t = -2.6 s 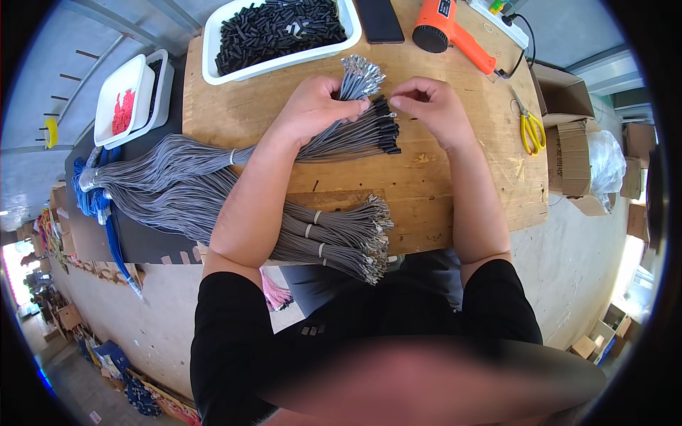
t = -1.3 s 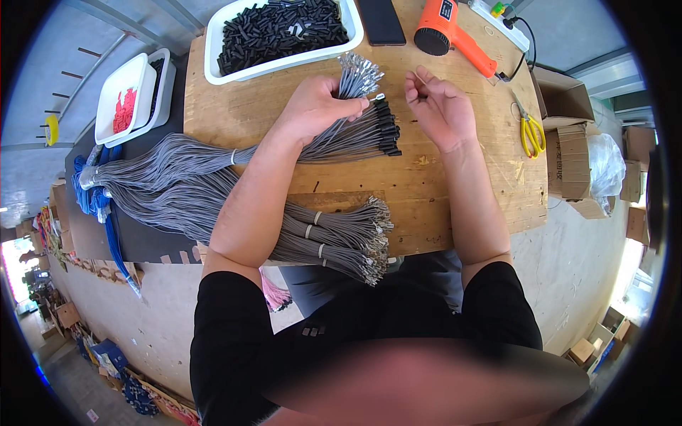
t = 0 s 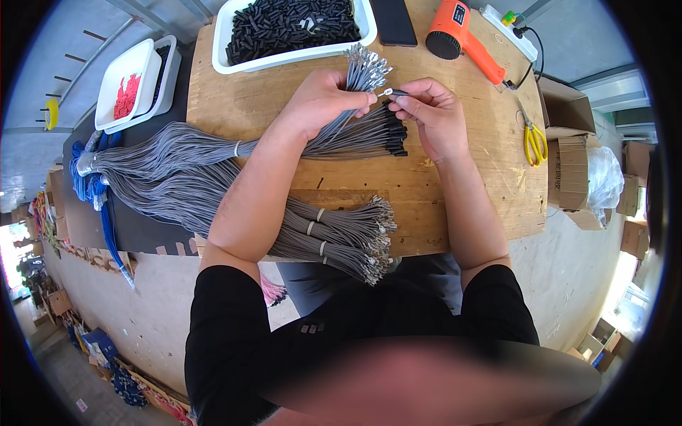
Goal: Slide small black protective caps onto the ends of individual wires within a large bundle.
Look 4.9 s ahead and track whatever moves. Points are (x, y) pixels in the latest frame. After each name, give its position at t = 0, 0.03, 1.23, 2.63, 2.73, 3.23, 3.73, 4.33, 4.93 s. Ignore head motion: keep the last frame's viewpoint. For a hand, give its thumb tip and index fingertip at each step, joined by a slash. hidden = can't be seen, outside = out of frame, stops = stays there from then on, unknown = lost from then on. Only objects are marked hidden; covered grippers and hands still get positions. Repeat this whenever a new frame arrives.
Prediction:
bundle of grey wires with metal terminals: (356, 86) (356, 86) (359, 89) (364, 95) (365, 99) (364, 96) (378, 107) stops
small black cap: (401, 93) (401, 93) (398, 96) (393, 106) (392, 112) hidden hidden hidden hidden
handful of black caps: hidden hidden hidden hidden hidden hidden hidden (304, 32) (333, 8)
left hand: (372, 99)/(367, 100) (372, 99)/(367, 100) (374, 104)/(368, 106) (376, 112)/(372, 113) (378, 119)/(374, 116) (380, 115)/(376, 114) (384, 124)/(381, 126) stops
right hand: (402, 98)/(402, 88) (402, 98)/(402, 88) (405, 97)/(400, 88) (410, 95)/(398, 101) (418, 89)/(406, 98) (432, 74)/(424, 81) (339, 37)/(323, 20) (306, 45)/(296, 41) outside

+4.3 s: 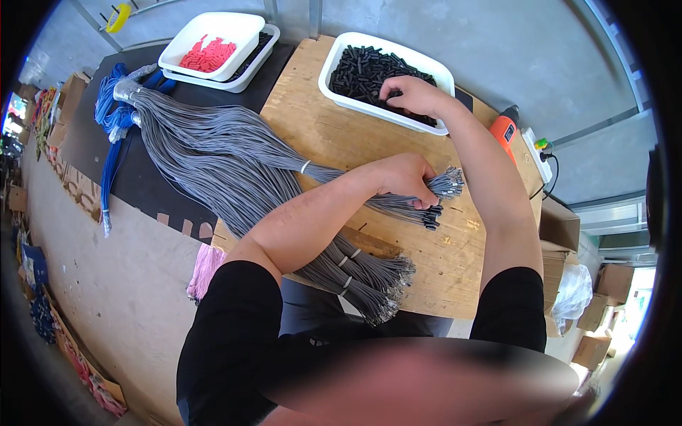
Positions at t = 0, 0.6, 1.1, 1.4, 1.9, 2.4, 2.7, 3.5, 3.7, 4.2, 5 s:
bundle of grey wires with metal terminals: (435, 187) (437, 186) (429, 167) (428, 169) (421, 169) (418, 165) (426, 165) stops
handful of black caps: (395, 95) (429, 89) (477, 117) (468, 200) (458, 197) (460, 202) (458, 206) (466, 198) (467, 197) (469, 197) (460, 207)
left hand: (434, 204)/(431, 202) (435, 202)/(432, 201) (434, 186)/(431, 182) (432, 190)/(430, 183) (427, 186)/(421, 182) (425, 182)/(422, 176) (434, 182)/(429, 179) stops
right hand: (393, 106)/(385, 98) (417, 72)/(412, 70) (477, 104)/(467, 100) (467, 179)/(460, 177) (443, 189)/(442, 187) (464, 184)/(455, 178) (457, 187)/(455, 179) (450, 191)/(454, 186) (451, 190)/(455, 183) (453, 189)/(455, 183) (464, 186)/(453, 183)

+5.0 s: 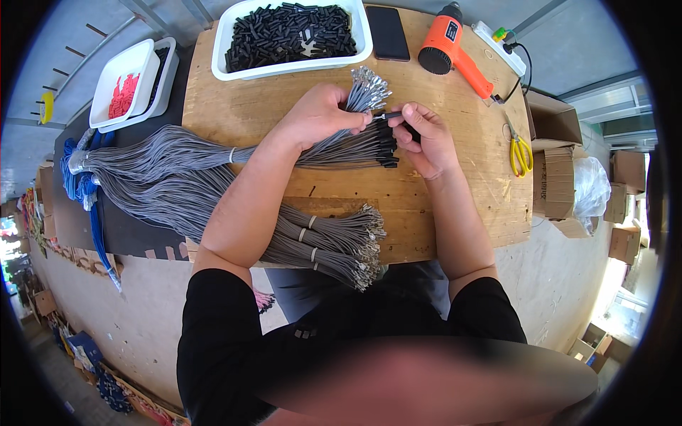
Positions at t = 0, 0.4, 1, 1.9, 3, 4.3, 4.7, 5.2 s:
small black cap: (393, 115) (384, 118) (378, 122) (376, 123) hidden hidden hidden hidden
small black cap: hidden hidden hidden hidden hidden (399, 106) (386, 112) (386, 112)
right hand: (407, 107)/(395, 108) (401, 109)/(393, 114) (393, 114)/(387, 118) (393, 115)/(384, 118) (382, 120)/(380, 116) (408, 106)/(394, 104) (396, 116)/(387, 106) (393, 116)/(389, 106)

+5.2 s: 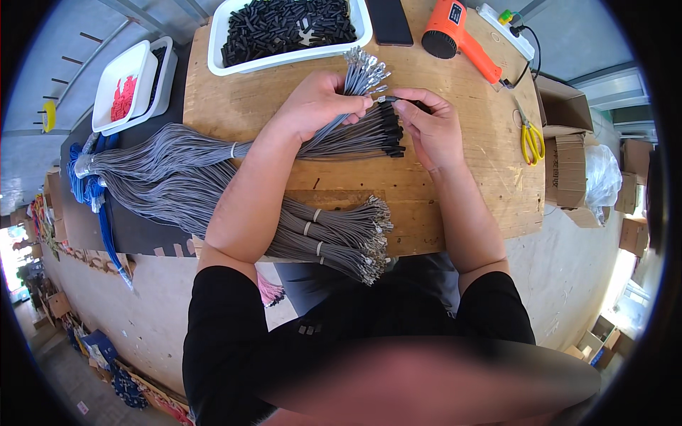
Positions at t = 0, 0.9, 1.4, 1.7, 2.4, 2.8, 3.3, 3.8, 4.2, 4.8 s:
handful of black caps: (421, 106) (422, 106) (416, 119) (410, 125) (421, 120) (418, 108) (416, 127) (428, 110) (434, 104) (433, 117)
right hand: (398, 104)/(394, 93) (401, 102)/(398, 96) (412, 92)/(398, 95) (402, 99)/(394, 102) (410, 93)/(399, 89) (397, 101)/(393, 98) (398, 102)/(395, 103) (424, 90)/(405, 80) (432, 88)/(421, 79) (428, 87)/(419, 82)

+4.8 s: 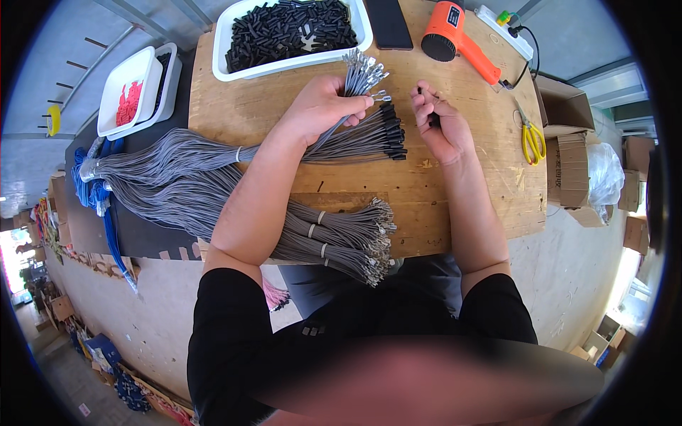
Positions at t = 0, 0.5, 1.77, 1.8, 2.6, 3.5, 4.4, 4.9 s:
handful of black caps: (434, 119) (425, 111) (427, 108) (429, 108) (418, 123) (437, 116) (447, 107) (447, 108)
small black cap: (420, 92) (401, 102) (396, 103) (396, 103) (396, 105) hidden hidden hidden
right hand: (428, 90)/(420, 85) (406, 108)/(406, 98) (401, 108)/(402, 99) (402, 107)/(404, 98) (411, 98)/(401, 101) (431, 91)/(421, 83) (447, 84)/(433, 79) (444, 88)/(435, 80)

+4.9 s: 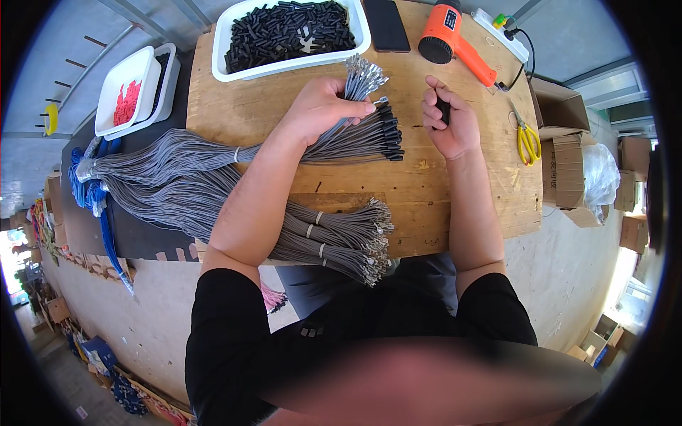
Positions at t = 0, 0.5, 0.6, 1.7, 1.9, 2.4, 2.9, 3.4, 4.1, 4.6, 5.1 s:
handful of black caps: (443, 110) (428, 118) (427, 120) (424, 109) (424, 110) (428, 111) (416, 122) (415, 125) (413, 128) (424, 122) (426, 110)
small black cap: hidden (410, 97) (405, 97) (393, 104) (393, 106) (395, 104) (396, 106) (392, 109) (386, 111) hidden hidden
right hand: (441, 90)/(431, 82) (418, 97)/(411, 92) (413, 100)/(406, 91) (399, 109)/(398, 99) (400, 111)/(399, 100) (402, 109)/(401, 98) (411, 97)/(397, 99) (407, 100)/(396, 103) (402, 103)/(393, 106) (412, 97)/(402, 95) (400, 102)/(396, 97)

